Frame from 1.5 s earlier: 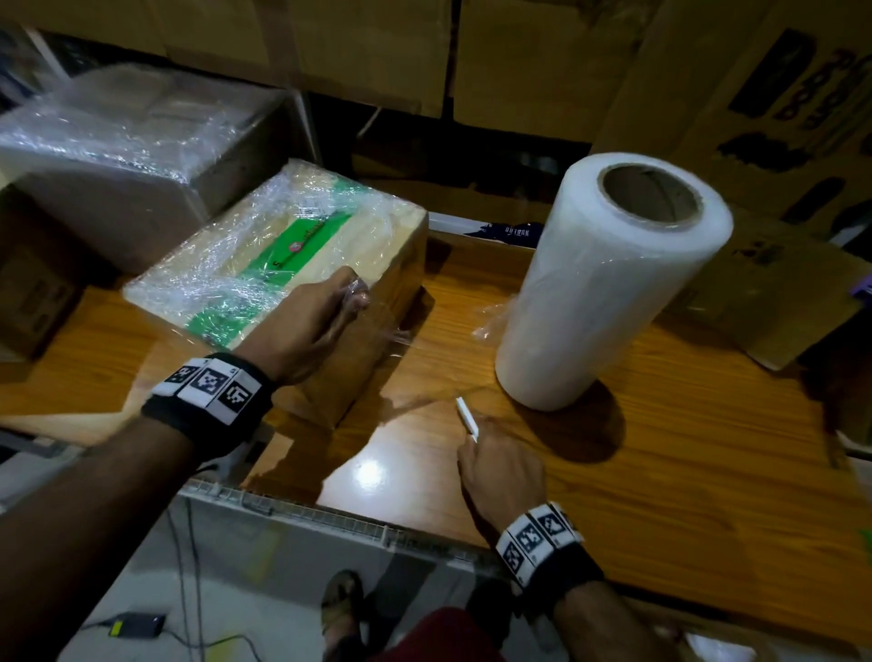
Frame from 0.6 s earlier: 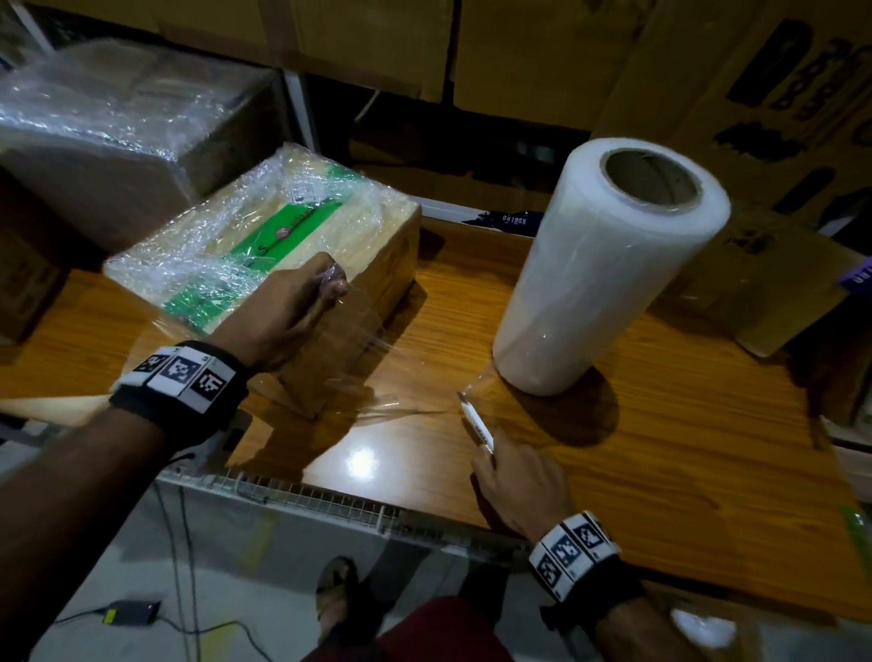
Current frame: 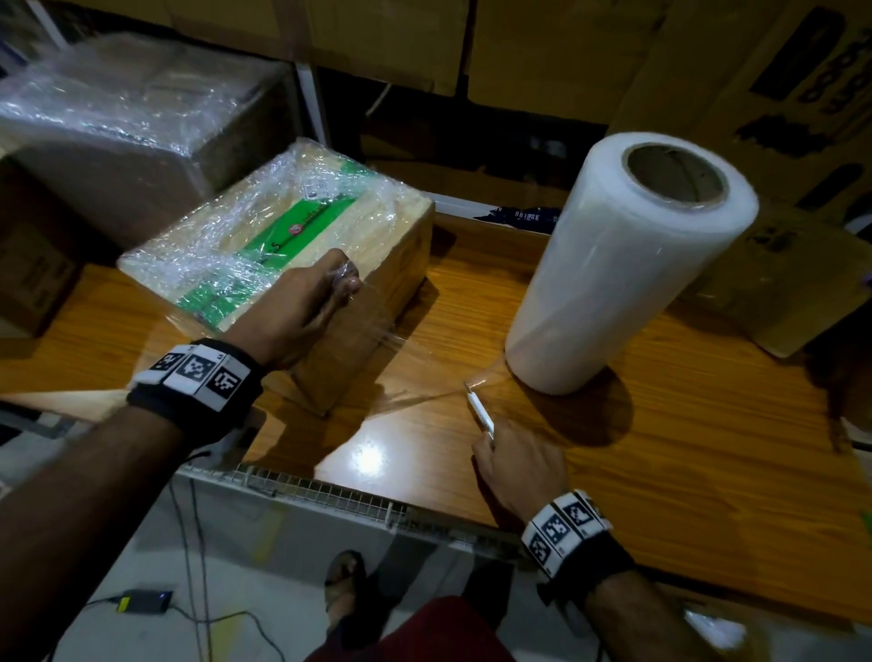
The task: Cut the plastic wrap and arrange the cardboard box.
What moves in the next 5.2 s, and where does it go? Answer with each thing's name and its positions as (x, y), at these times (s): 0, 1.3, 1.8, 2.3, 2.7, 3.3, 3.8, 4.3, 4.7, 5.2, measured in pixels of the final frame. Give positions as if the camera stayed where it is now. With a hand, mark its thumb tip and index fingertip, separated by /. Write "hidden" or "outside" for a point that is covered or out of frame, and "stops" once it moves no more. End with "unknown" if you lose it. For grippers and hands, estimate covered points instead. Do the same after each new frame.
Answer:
plastic-wrapped cardboard box with green tape: (289, 261) (288, 261) (292, 260) (295, 266) (294, 274) (298, 269) (317, 262) (427, 256) (411, 259) (406, 260)
roll of plastic stretch wrap: (623, 265) (653, 269) (714, 279) (772, 290) stops
white utility knife: (484, 419) (589, 488) stops
left hand: (355, 277)/(350, 292) (398, 316)/(363, 308) (420, 280)/(379, 282) (450, 231)/(413, 237) (342, 234)/(289, 188) (335, 348)/(270, 359) (326, 325)/(220, 254) (412, 307)/(327, 195) (370, 375)/(307, 337) (357, 406)/(345, 421)
right hand: (484, 426)/(492, 440) (660, 296)/(694, 223) unknown

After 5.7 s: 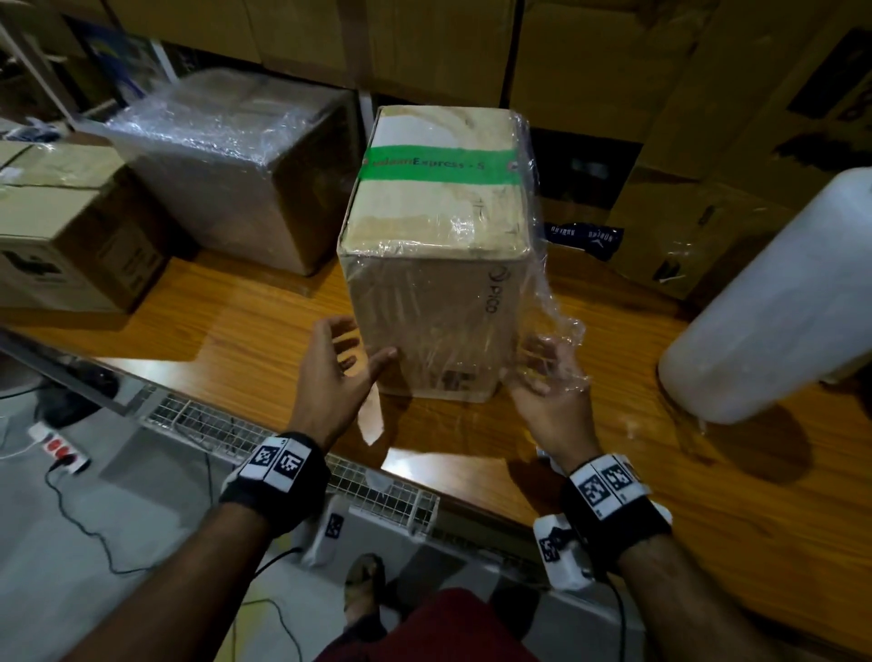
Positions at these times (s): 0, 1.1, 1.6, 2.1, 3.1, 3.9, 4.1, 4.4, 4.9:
plastic-wrapped cardboard box with green tape: (439, 252) (466, 209) (465, 211) (461, 206) (465, 209) (462, 207) (455, 212) (456, 212) (446, 228)
left hand: (394, 352)/(365, 331) (434, 276)/(395, 217) (433, 283)/(390, 222) (427, 283)/(385, 229) (460, 259)/(479, 195) (440, 265)/(431, 180) (436, 272)/(425, 188) (437, 277)/(420, 193) (425, 321)/(386, 221)
right hand: (503, 371)/(523, 341) (513, 237)/(513, 175) (519, 304)/(508, 265) (493, 326)/(520, 240) (493, 325)/(529, 236) (507, 301)/(529, 233) (497, 276)/(506, 210) (492, 279)/(522, 209) (483, 290)/(507, 242)

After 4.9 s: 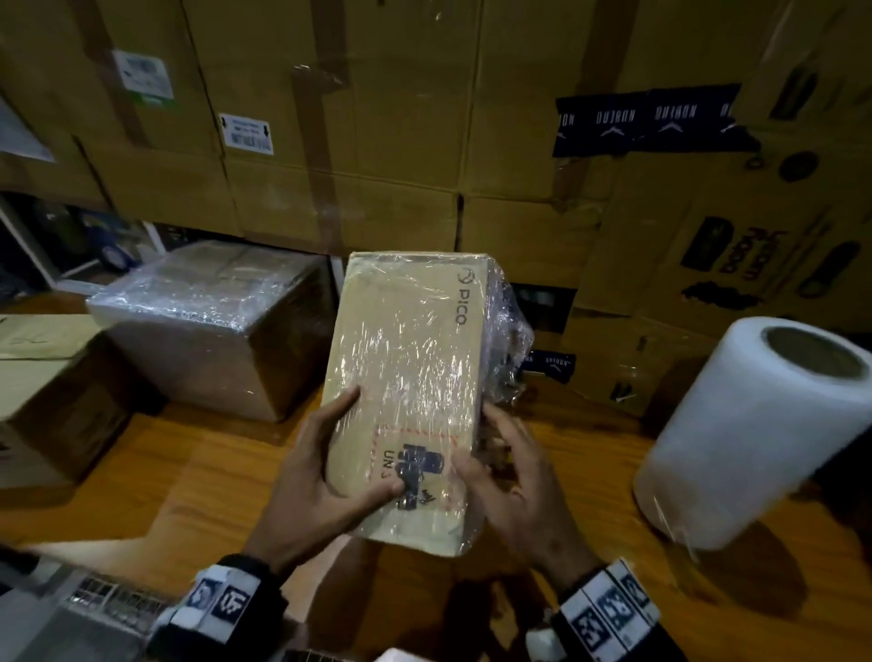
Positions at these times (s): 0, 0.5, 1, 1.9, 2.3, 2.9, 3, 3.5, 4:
plastic-wrapped cardboard box with green tape: (416, 396) (420, 397) (433, 427) (426, 415) (426, 425) (427, 430) (427, 434) (438, 446) (438, 450)
left hand: (401, 491)/(359, 392) (345, 454)/(320, 372) (365, 468)/(363, 431) (370, 416)/(382, 375) (386, 417)/(397, 353) (395, 346)/(378, 283) (392, 354)/(381, 304) (399, 361)/(380, 316) (397, 364)/(377, 320)
right hand: (455, 456)/(472, 402) (426, 457)/(412, 400) (460, 455)/(530, 375) (462, 447)/(522, 376) (461, 452)/(522, 374) (460, 460)/(523, 379) (460, 459)/(518, 380) (440, 447)/(441, 381) (447, 492)/(438, 431)

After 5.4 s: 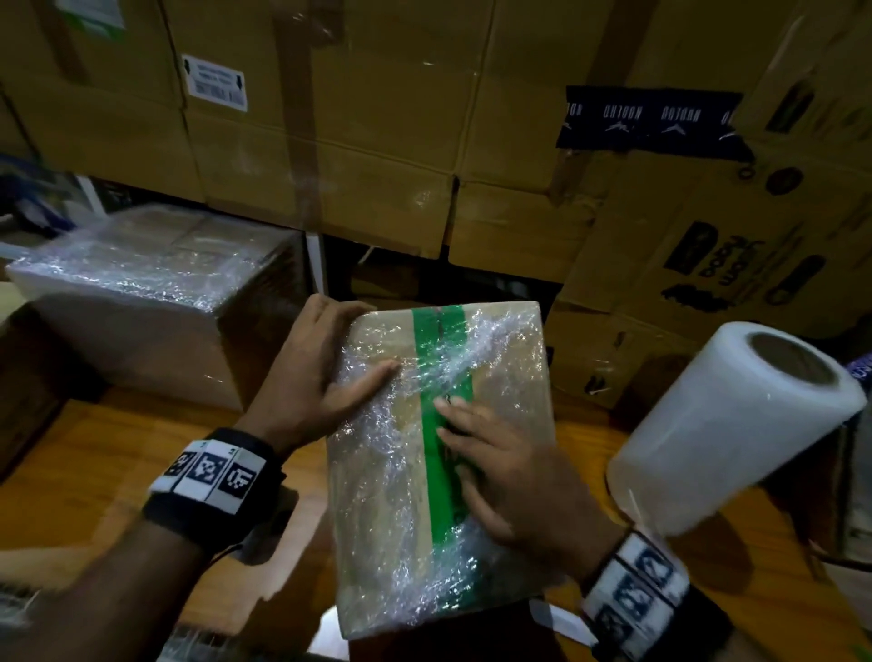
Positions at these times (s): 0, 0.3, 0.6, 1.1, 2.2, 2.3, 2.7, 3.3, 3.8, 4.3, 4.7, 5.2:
left hand: (395, 368)/(373, 315) (396, 368)/(372, 315) (397, 372)/(374, 318) (397, 365)/(370, 313) (432, 469)/(399, 363) (440, 535)/(438, 434) (436, 456)/(440, 390) (441, 465)/(459, 418) (399, 504)/(412, 421) (421, 399)/(418, 321) (413, 400)/(388, 316) (411, 397)/(379, 323)
right hand: (461, 470)/(440, 419) (441, 460)/(434, 391) (476, 387)/(491, 320) (460, 456)/(454, 402) (469, 502)/(515, 398) (467, 503)/(515, 398) (468, 499)/(517, 393) (472, 500)/(518, 394) (467, 498)/(514, 393) (467, 499)/(512, 395) (435, 448)/(439, 362) (462, 502)/(469, 430)

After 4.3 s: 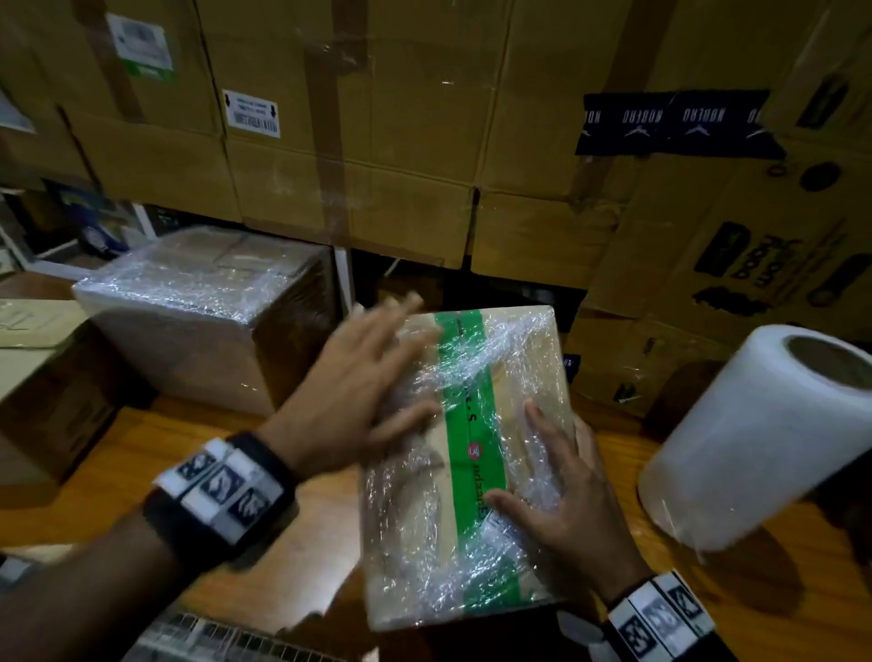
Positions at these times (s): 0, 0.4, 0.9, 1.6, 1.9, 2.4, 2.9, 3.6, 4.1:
plastic-wrapped cardboard box with green tape: (466, 460) (466, 472) (460, 470) (475, 404) (470, 440) (467, 442) (461, 465) stops
left hand: (441, 404)/(438, 329) (433, 406)/(409, 325) (431, 403)/(401, 332) (390, 431)/(364, 394) (406, 431)/(355, 347) (429, 434)/(439, 381) (409, 429)/(389, 345) (409, 441)/(391, 352) (412, 437)/(390, 351)
right hand: (488, 505)/(532, 401) (457, 454)/(459, 369) (483, 507)/(490, 436) (543, 415)/(609, 352) (526, 405)/(578, 350) (516, 411)/(560, 342) (531, 503)/(531, 434) (460, 451)/(470, 381) (470, 519)/(458, 457)

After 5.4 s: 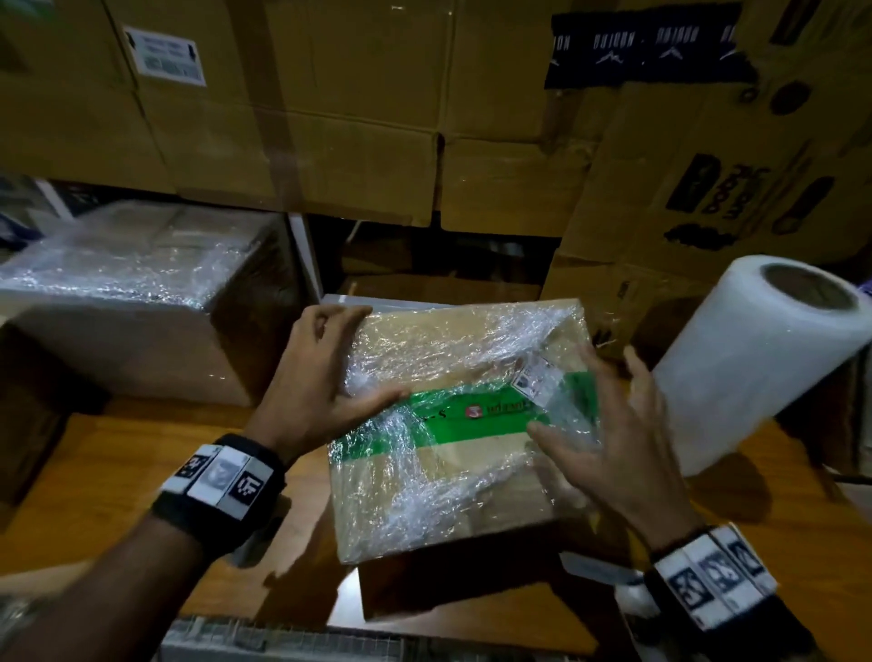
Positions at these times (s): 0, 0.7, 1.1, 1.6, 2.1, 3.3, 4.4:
plastic-wrapped cardboard box with green tape: (466, 423) (462, 424) (452, 438) (479, 402) (462, 392) (462, 386) (470, 384)
left hand: (406, 394)/(369, 313) (491, 406)/(488, 370) (471, 393)/(441, 308) (403, 425)/(360, 300) (436, 356)/(414, 248) (439, 319)/(414, 248) (442, 332)/(459, 271)
right hand: (535, 425)/(570, 353) (529, 447)/(553, 364) (542, 456)/(608, 383) (537, 332)/(563, 255) (515, 322)/(539, 235) (502, 359)/(500, 295) (527, 395)/(510, 359)

